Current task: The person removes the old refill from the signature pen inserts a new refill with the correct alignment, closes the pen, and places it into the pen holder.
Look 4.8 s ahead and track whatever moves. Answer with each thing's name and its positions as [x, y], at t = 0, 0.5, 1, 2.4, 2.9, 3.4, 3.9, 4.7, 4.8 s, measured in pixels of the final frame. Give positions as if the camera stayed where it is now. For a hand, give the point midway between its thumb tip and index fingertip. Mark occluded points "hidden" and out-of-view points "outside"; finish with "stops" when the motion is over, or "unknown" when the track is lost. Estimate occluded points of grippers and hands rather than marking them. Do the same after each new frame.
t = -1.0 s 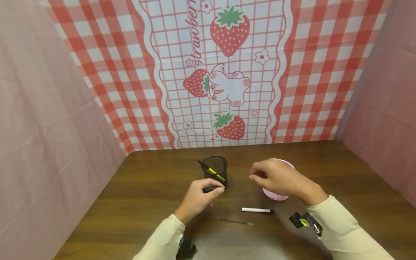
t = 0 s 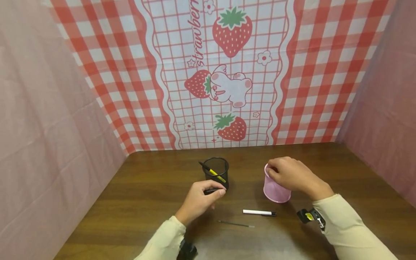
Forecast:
thin pen refill: hidden hidden hidden hidden hidden [274, 178] [271, 162] [260, 161] [260, 161]
right hand: [269, 172] [272, 175] [272, 175] [269, 178] [270, 177] [270, 169] [270, 163] [266, 163] [265, 164]

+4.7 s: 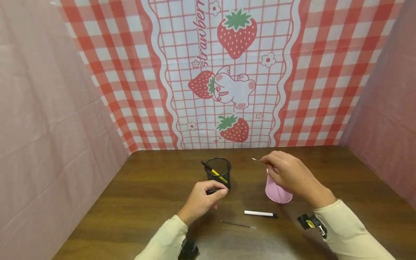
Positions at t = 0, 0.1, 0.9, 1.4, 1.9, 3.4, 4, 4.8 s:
thin pen refill: [263, 162] [263, 162] [262, 175] [261, 175] [258, 176] [253, 182] [249, 186] [247, 186]
right hand: [268, 164] [268, 165] [265, 175] [263, 175] [262, 178] [258, 182] [255, 186] [253, 187]

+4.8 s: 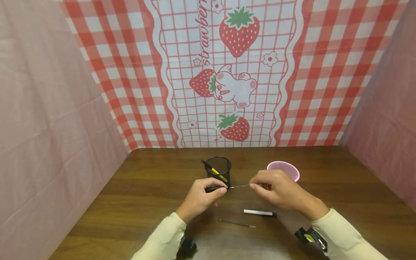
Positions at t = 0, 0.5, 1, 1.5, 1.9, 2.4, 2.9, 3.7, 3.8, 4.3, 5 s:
thin pen refill: [248, 186] [243, 188] [241, 188] [236, 191] [235, 193] [234, 191] [233, 190] [234, 194] stops
right hand: [254, 187] [250, 188] [247, 190] [245, 193] [243, 195] [249, 192] [250, 191] [243, 194] stops

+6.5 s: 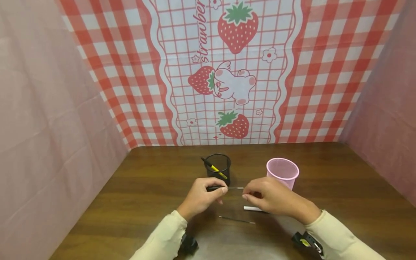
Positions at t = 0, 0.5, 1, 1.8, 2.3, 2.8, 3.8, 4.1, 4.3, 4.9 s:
white pen barrel with black end: [257, 209] [257, 209] [257, 209] [249, 210] [254, 211] [258, 211] [256, 200] [256, 199] [256, 196] [255, 194]
right hand: [247, 197] [247, 203] [254, 204] [258, 207] [263, 209] [265, 209] [262, 201] [262, 198] [262, 196] [259, 194]

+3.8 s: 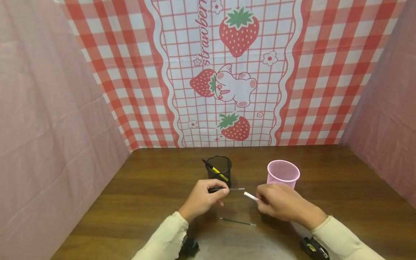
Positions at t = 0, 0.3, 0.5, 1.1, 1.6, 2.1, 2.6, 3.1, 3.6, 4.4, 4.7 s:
white pen barrel with black end: [256, 199] [256, 197] [257, 195] [255, 194] [256, 191] [257, 192] [257, 192] [255, 189] [255, 190] [253, 193] [252, 193]
right hand: [263, 202] [262, 200] [262, 198] [259, 195] [261, 194] [260, 194] [260, 193] [258, 189] [257, 190] [255, 192] [254, 193]

